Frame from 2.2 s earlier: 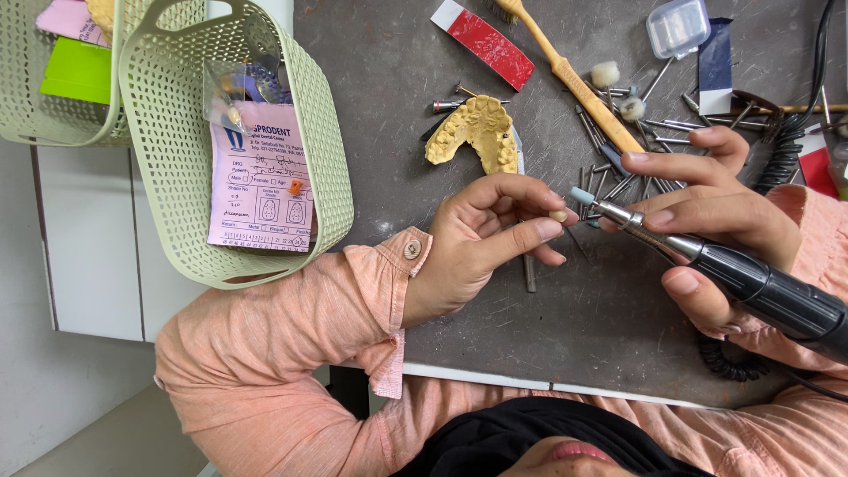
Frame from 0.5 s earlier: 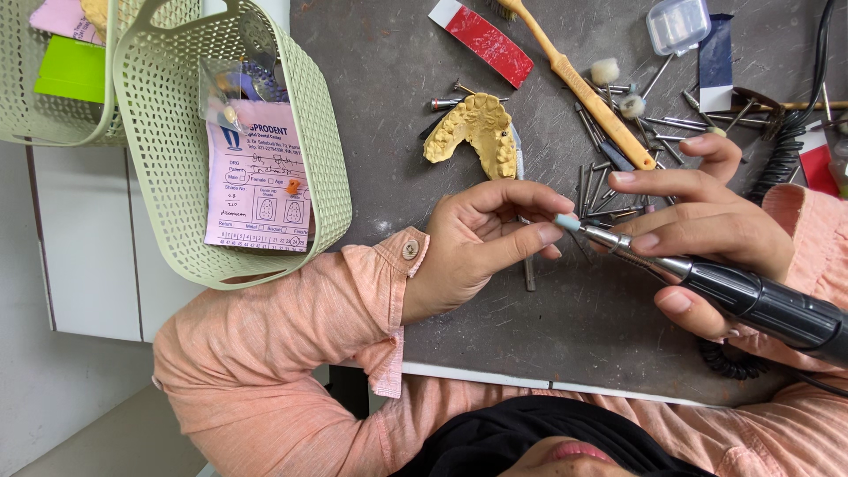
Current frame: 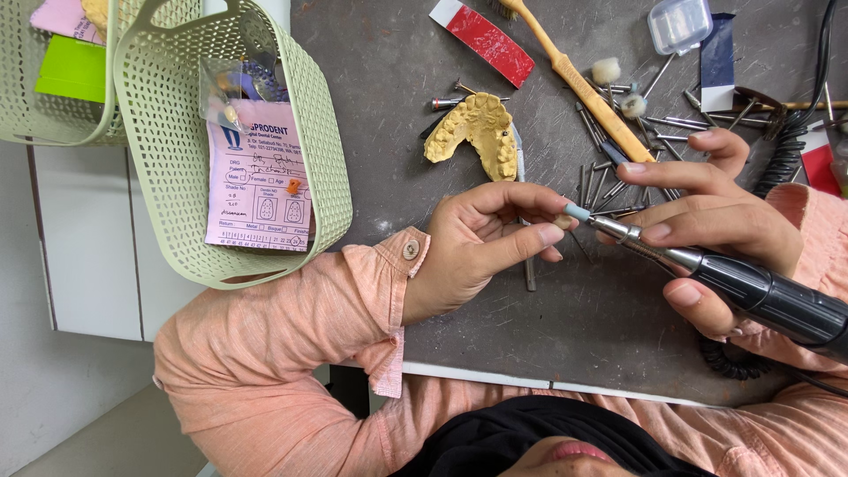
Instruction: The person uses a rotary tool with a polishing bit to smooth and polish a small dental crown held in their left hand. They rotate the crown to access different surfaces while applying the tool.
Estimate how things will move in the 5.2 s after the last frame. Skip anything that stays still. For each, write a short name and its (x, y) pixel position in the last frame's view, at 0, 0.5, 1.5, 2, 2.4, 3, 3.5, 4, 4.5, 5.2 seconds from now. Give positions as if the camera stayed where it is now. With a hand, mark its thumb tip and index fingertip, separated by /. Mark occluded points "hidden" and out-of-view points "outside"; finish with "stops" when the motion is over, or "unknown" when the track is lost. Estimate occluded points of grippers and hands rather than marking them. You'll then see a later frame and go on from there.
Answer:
black rotary handpiece: (735, 281) (733, 290) (731, 289) (736, 278) (765, 251) (647, 271) (588, 278) (567, 265) (567, 274) (579, 272)
left hand: (545, 236)/(562, 206) (549, 235)/(568, 209) (547, 235)/(567, 206) (544, 232)/(562, 200) (540, 229)/(550, 202) (507, 185)/(513, 175) (532, 183)/(533, 165) (544, 194)/(549, 174) (477, 211)/(473, 191) (526, 217)/(530, 194)
right hand: (661, 280)/(661, 229) (656, 290)/(645, 246) (656, 288)/(649, 242) (663, 282)/(666, 228) (712, 238)/(705, 176) (587, 250)/(593, 232) (593, 241)/(560, 229) (580, 235)/(550, 219) (586, 247)/(567, 233) (633, 229)/(601, 216)

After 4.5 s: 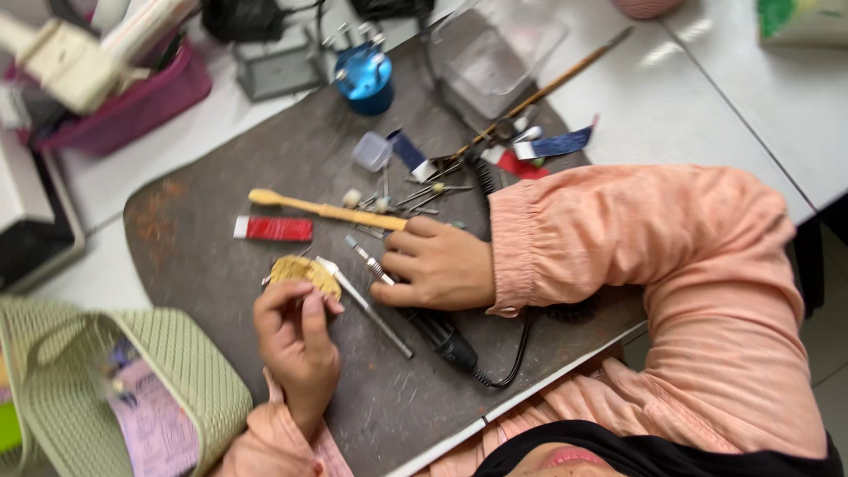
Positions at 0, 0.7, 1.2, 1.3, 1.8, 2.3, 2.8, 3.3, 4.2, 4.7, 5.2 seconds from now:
left hand: (313, 298)/(301, 285) (343, 287)/(336, 271) (374, 247)/(368, 227) (369, 246)/(366, 227) (349, 261)/(346, 244) (358, 279)/(346, 261) (369, 292)/(354, 277) (379, 293)/(362, 278) (387, 301)/(360, 287) (388, 305)/(370, 287) (380, 298)/(371, 276)
right hand: (400, 291)/(380, 287) (417, 265)/(382, 265) (395, 219)/(377, 207) (393, 215)/(374, 201) (408, 256)/(394, 235) (413, 270)/(408, 230) (412, 276)/(415, 207) (415, 283)/(420, 214) (413, 288)/(414, 226) (411, 288)/(406, 225) (409, 280)/(406, 224)

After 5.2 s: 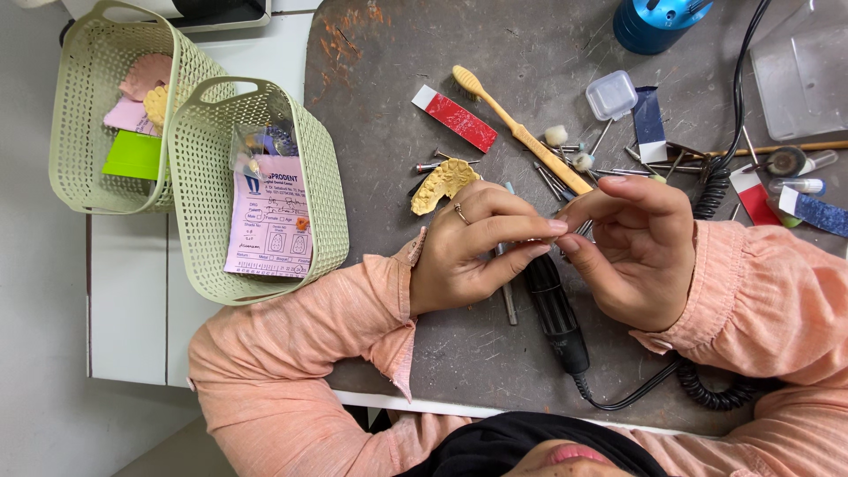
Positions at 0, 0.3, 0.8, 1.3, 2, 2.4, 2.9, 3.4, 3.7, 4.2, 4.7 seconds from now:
small dental crown: (553, 242) (553, 240) (545, 242) (547, 239) (550, 243) (517, 215) (522, 214) (517, 220) (513, 222) stops
silver craft knife: (505, 273) (505, 273) (505, 273) (505, 273) (505, 273) (505, 273) (505, 273) (524, 268) (527, 256) (585, 297) (600, 292)
left hand: (541, 252)/(557, 227) (545, 253)/(546, 231) (542, 257)/(537, 231) (543, 253)/(540, 228) (545, 266)/(545, 234) (523, 232)/(514, 203) (520, 231)/(515, 201) (508, 234)/(514, 206) stops
right hand: (567, 244)/(613, 182) (569, 245)/(613, 180) (564, 251)/(592, 207) (562, 254)/(580, 218) (558, 254)/(581, 218) (604, 196)/(618, 169) (536, 283)/(501, 260) (539, 291)/(513, 269) (550, 259)/(519, 240) (568, 333)/(573, 333) (572, 299)/(583, 309)

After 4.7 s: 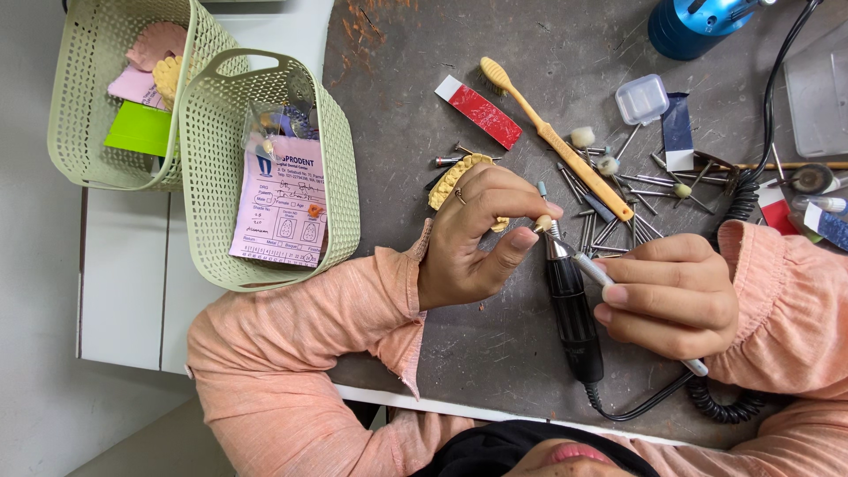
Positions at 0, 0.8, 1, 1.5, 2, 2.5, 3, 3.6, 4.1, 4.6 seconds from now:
left hand: (535, 237)/(546, 208) (529, 235)/(544, 218) (532, 242)/(544, 220) (530, 237)/(546, 220) (541, 253)/(547, 214) (542, 256)/(548, 217) (546, 263)/(544, 222) (545, 259)/(549, 220) stops

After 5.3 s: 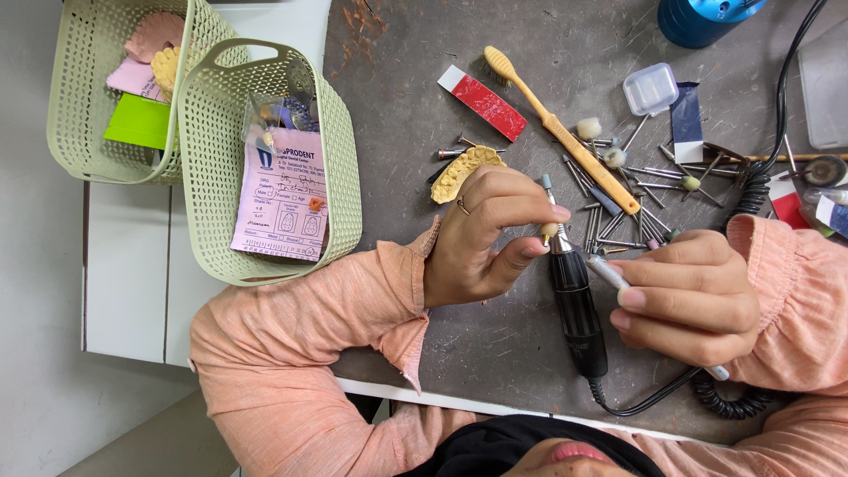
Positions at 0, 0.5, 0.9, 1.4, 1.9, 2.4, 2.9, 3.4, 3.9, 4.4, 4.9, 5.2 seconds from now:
small dental crown: (549, 231) (550, 230) (554, 231) (553, 227) (555, 227) (552, 229) (550, 223) (550, 225) (546, 227) (551, 225) (548, 212) (552, 208)
silver craft knife: (641, 303) (638, 301) (631, 300) (631, 296) (628, 307) (627, 307) (645, 291) (650, 292) (647, 292) (642, 299) (657, 300) (661, 297)
left hand: (544, 252)/(555, 214) (544, 250)/(555, 212) (546, 245)/(563, 213) (546, 231)/(558, 209) (553, 238)/(549, 221) (561, 246)/(549, 216) (556, 240)/(542, 214) (558, 245)/(535, 211) (552, 243)/(525, 212) (564, 244)/(541, 215) (555, 224)/(538, 199) (553, 226)/(540, 193)
right hand: (608, 305)/(630, 315) (609, 307)/(624, 314) (604, 303)/(622, 313) (607, 301)/(618, 311) (607, 299)/(611, 315) (608, 302)/(612, 317) (609, 304)/(632, 301) (616, 304)/(633, 299) (618, 307)/(636, 298) (616, 316)/(634, 313) (630, 315)/(652, 305) (636, 305)/(667, 300)

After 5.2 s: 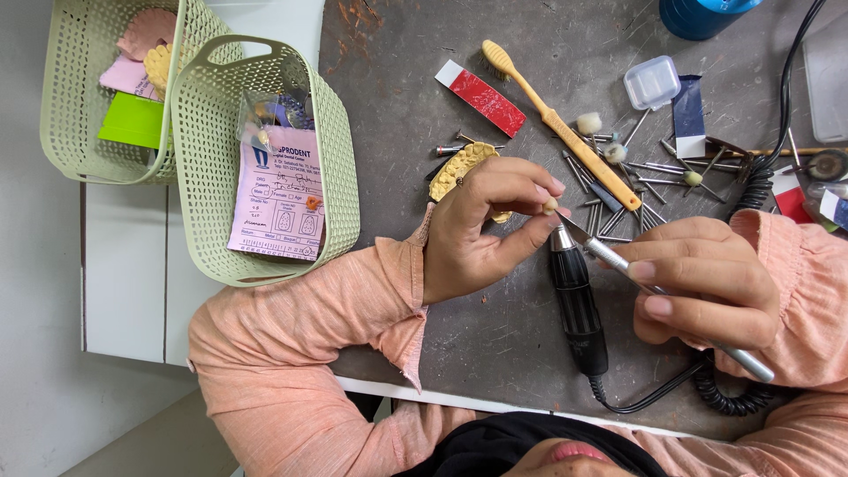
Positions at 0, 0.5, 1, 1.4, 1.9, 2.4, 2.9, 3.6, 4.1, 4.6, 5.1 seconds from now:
silver craft knife: (661, 294) (664, 292) (644, 274) (638, 272) (637, 276) (645, 284) (649, 282) (649, 292) stops
left hand: (551, 222)/(538, 189) (545, 214)/(533, 177) (535, 198)/(528, 123) (538, 198)/(528, 122) (537, 199)/(531, 123) (536, 198)/(528, 123) (534, 198)/(529, 123) (539, 217)/(534, 154) (542, 223)/(533, 160) stops
right hand: (635, 302)/(667, 297) (635, 297)/(672, 302) (609, 283)/(627, 278) (604, 285)/(618, 278) (599, 283)/(615, 281) (616, 306)/(632, 286) (620, 311)/(638, 286) (625, 310)/(642, 300) (623, 312)/(643, 309) stops

